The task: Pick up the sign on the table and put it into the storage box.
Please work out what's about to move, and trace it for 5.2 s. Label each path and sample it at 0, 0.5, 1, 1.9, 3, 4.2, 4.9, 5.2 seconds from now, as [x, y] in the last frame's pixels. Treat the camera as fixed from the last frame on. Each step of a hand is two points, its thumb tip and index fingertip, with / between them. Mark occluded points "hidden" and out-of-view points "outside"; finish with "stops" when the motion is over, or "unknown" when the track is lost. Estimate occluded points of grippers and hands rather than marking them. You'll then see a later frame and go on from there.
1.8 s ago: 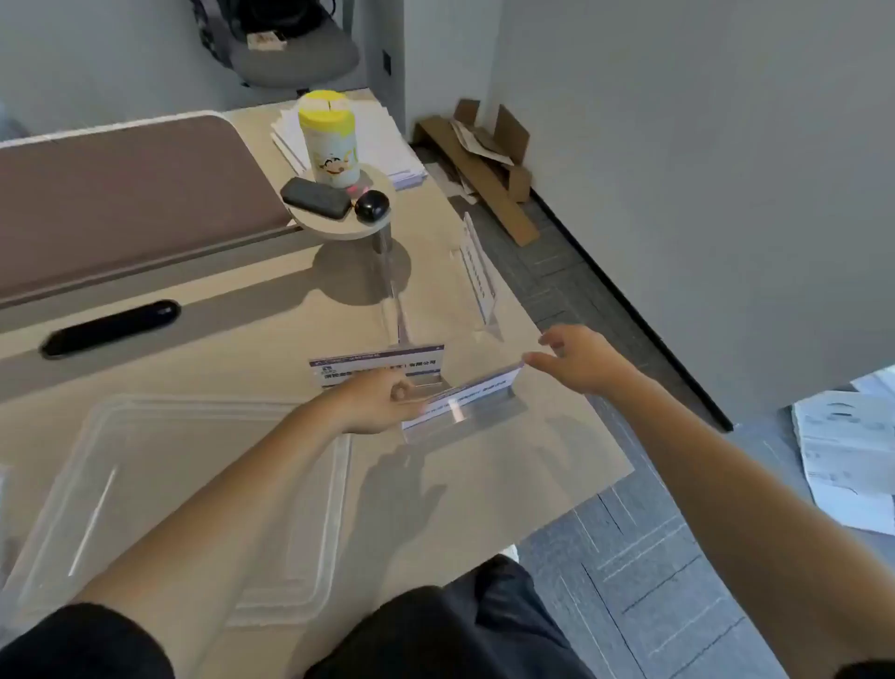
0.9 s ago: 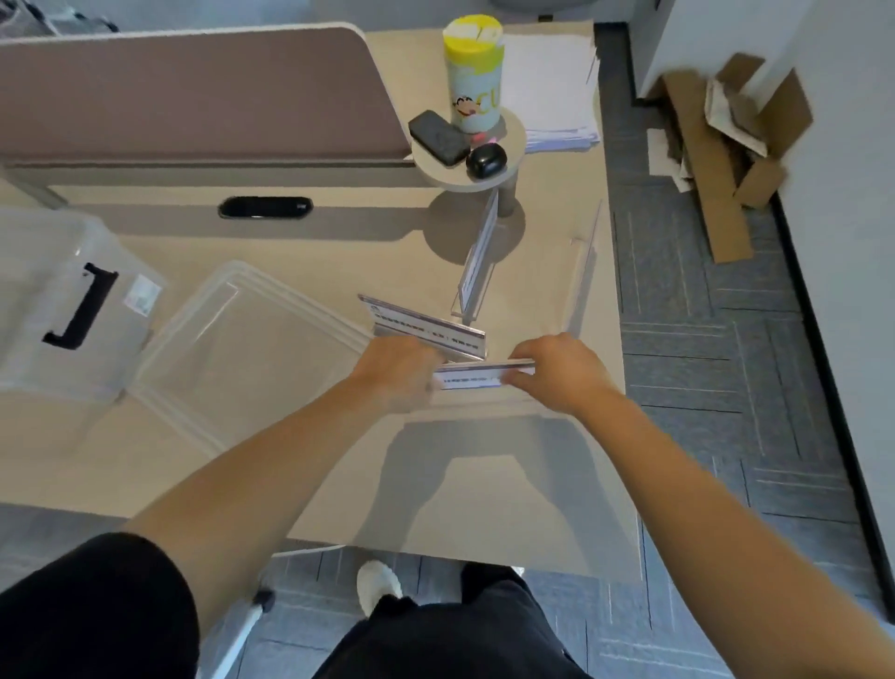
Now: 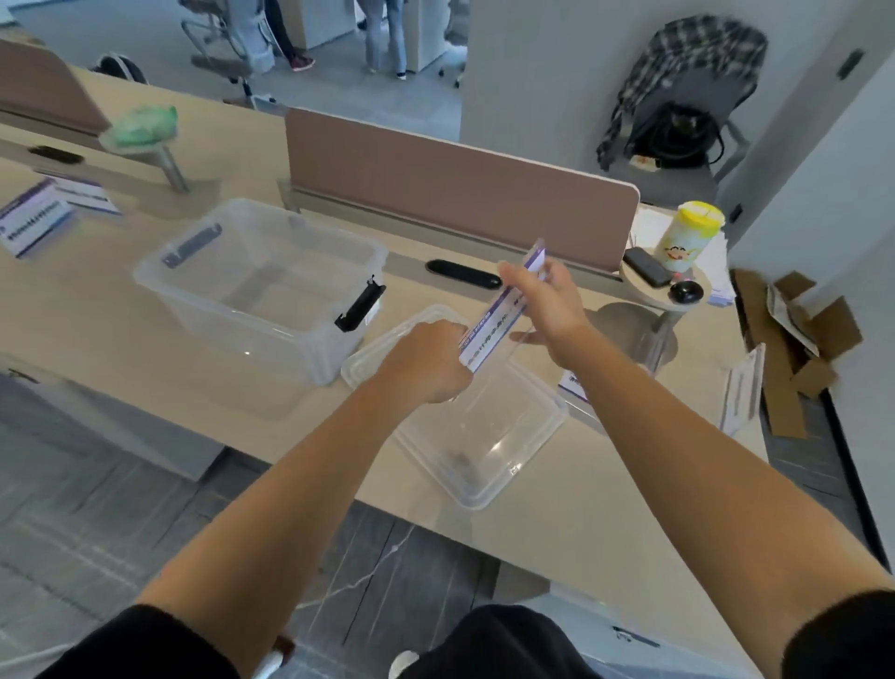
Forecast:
acrylic name sign: [501, 311] [461, 261] [288, 242] [260, 183] [248, 291] [225, 273] [223, 278] [230, 275]
left hand: [458, 369]/[465, 358] [444, 338]/[437, 240] [264, 327]/[255, 225] [241, 249]/[244, 193] [210, 231]/[217, 219] [188, 241]/[196, 220] [186, 239]/[198, 223] [185, 231]/[196, 219]
right hand: [497, 265]/[519, 269] [473, 208]/[478, 220] [278, 167]/[300, 180] [233, 139]/[267, 114] [228, 254]/[269, 248] [191, 261]/[234, 237] [194, 272]/[226, 235] [207, 264]/[239, 241]

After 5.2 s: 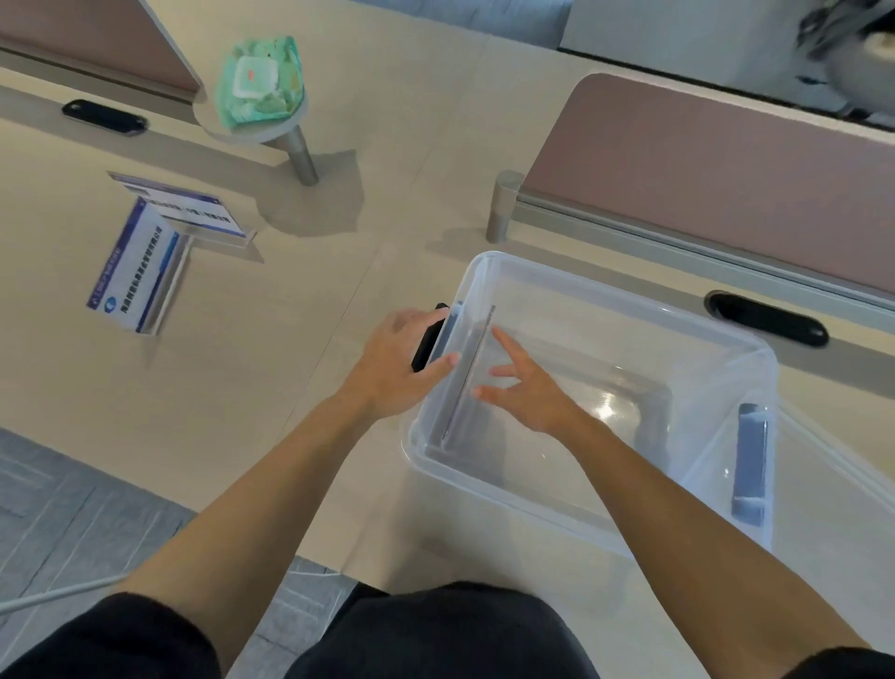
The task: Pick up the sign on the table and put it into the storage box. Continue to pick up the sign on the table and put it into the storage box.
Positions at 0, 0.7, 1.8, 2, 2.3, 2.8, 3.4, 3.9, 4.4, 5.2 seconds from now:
left hand: [453, 354]/[447, 312] [716, 430]/[731, 381] outside outside outside outside outside outside outside outside
right hand: [469, 385]/[491, 325] [853, 536]/[856, 511] outside outside outside outside outside outside outside outside

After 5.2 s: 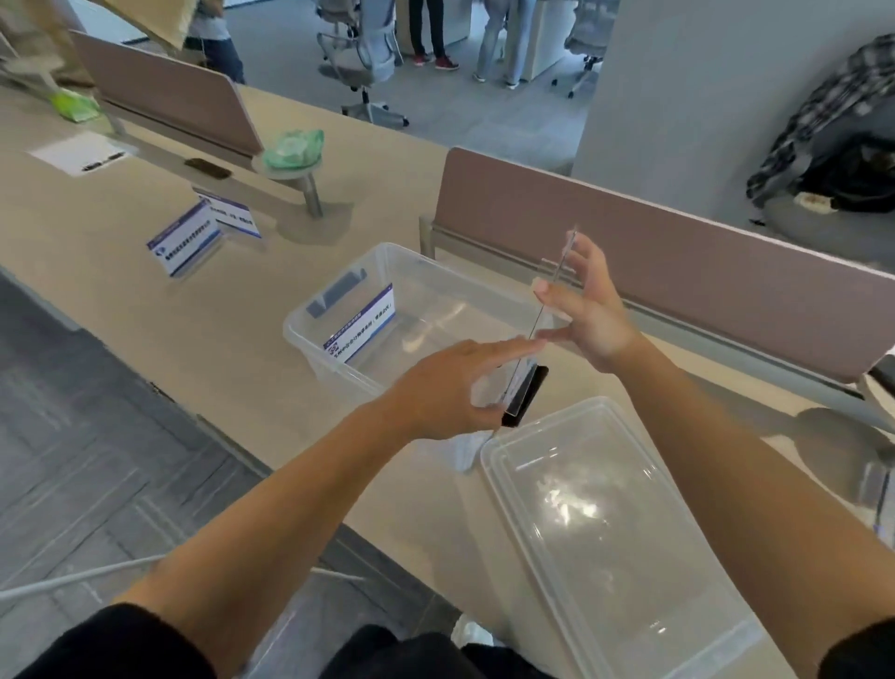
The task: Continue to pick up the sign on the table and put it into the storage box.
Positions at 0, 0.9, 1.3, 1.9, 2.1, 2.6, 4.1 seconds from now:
acrylic name sign: [538, 322] [366, 284] [363, 309] [371, 316] [373, 317] [366, 309] [338, 300]
left hand: [508, 404]/[535, 335] [349, 310]/[364, 275] [341, 306]/[358, 281] [339, 304]/[356, 276] [338, 304]/[355, 276] [336, 304]/[355, 275] [320, 301]/[338, 283]
right hand: [529, 281]/[565, 235] [406, 290]/[450, 266] [385, 316]/[423, 298] [389, 321]/[425, 307] [385, 346]/[423, 318] [365, 341]/[404, 309] [346, 326]/[383, 295]

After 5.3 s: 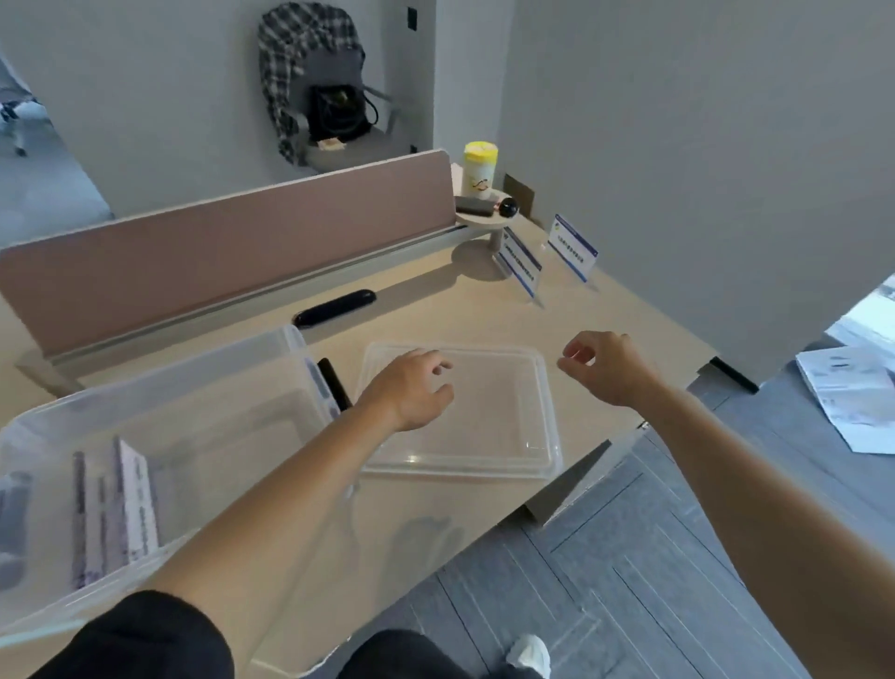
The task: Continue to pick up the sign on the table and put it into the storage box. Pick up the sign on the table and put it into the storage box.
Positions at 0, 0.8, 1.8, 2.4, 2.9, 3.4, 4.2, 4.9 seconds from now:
acrylic name sign: [572, 248] [572, 248] [572, 248] [572, 247] [563, 257] [575, 244] [624, 274] [532, 364]
left hand: [451, 385]/[450, 364] [636, 290]/[633, 288] [655, 251]/[640, 247] [609, 241]/[579, 245] [593, 254]/[584, 255] [617, 246]/[599, 244] [716, 305]/[673, 279] [648, 415]/[595, 393]
right hand: [558, 359]/[565, 359] [724, 269]/[724, 276] [683, 208]/[675, 214] [585, 212]/[570, 209] [571, 222]/[555, 228] [606, 203]/[565, 206] [670, 231]/[628, 214] [576, 325]/[524, 300]

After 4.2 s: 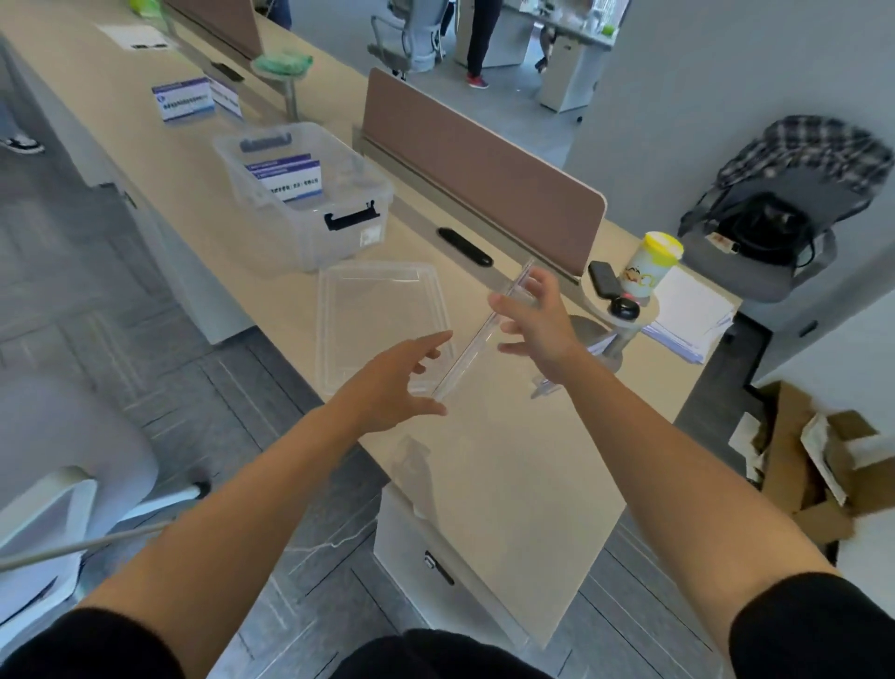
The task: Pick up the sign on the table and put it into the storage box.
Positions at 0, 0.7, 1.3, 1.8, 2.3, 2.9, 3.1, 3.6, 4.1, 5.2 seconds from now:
acrylic name sign: [482, 332] [322, 236] [298, 169] [319, 136] [311, 138] [319, 175] [308, 184] [312, 213] [302, 195] [298, 188]
left hand: [450, 408]/[447, 330] [274, 297]/[273, 234] [249, 213]/[262, 161] [275, 160]/[287, 113] [252, 144]/[273, 114] [260, 142]/[285, 131] [262, 149]/[283, 137] [265, 153]/[280, 127] stops
right hand: [489, 293]/[518, 273] [308, 191]/[344, 183] [279, 123]/[312, 128] [311, 92]/[347, 102] [304, 100]/[341, 109] [313, 129]/[348, 138] [302, 144]/[333, 147] [313, 178]/[335, 176] [269, 175]/[318, 173] [265, 174]/[312, 162]

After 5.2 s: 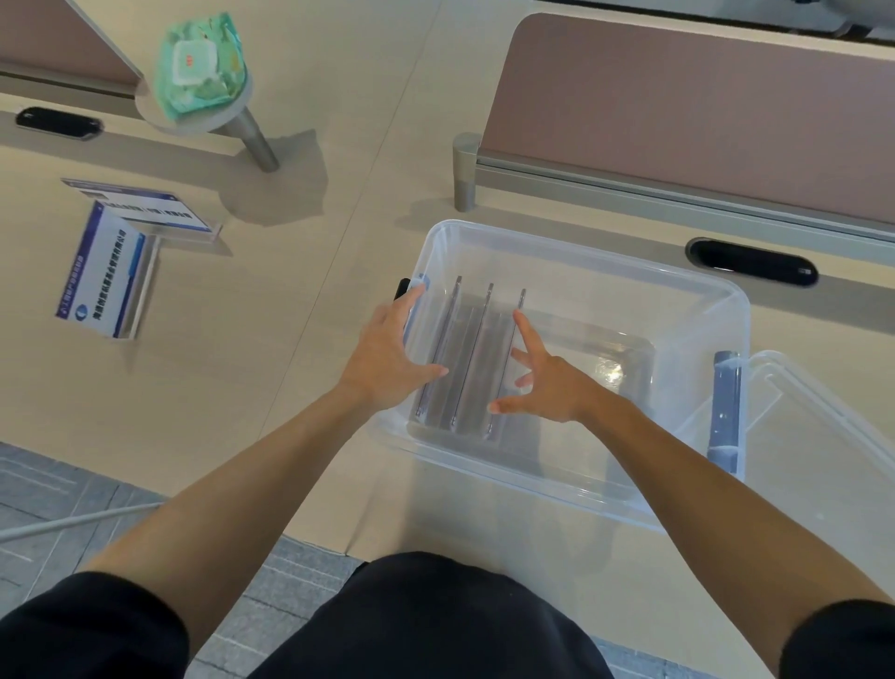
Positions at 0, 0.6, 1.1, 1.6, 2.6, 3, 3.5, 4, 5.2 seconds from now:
left hand: [447, 365]/[419, 284] [447, 364]/[419, 283] [447, 363]/[418, 284] [491, 365]/[486, 315] outside outside outside outside outside
right hand: [482, 408]/[508, 309] [482, 407]/[507, 310] [484, 409]/[509, 312] [594, 398]/[618, 376] outside outside outside outside outside

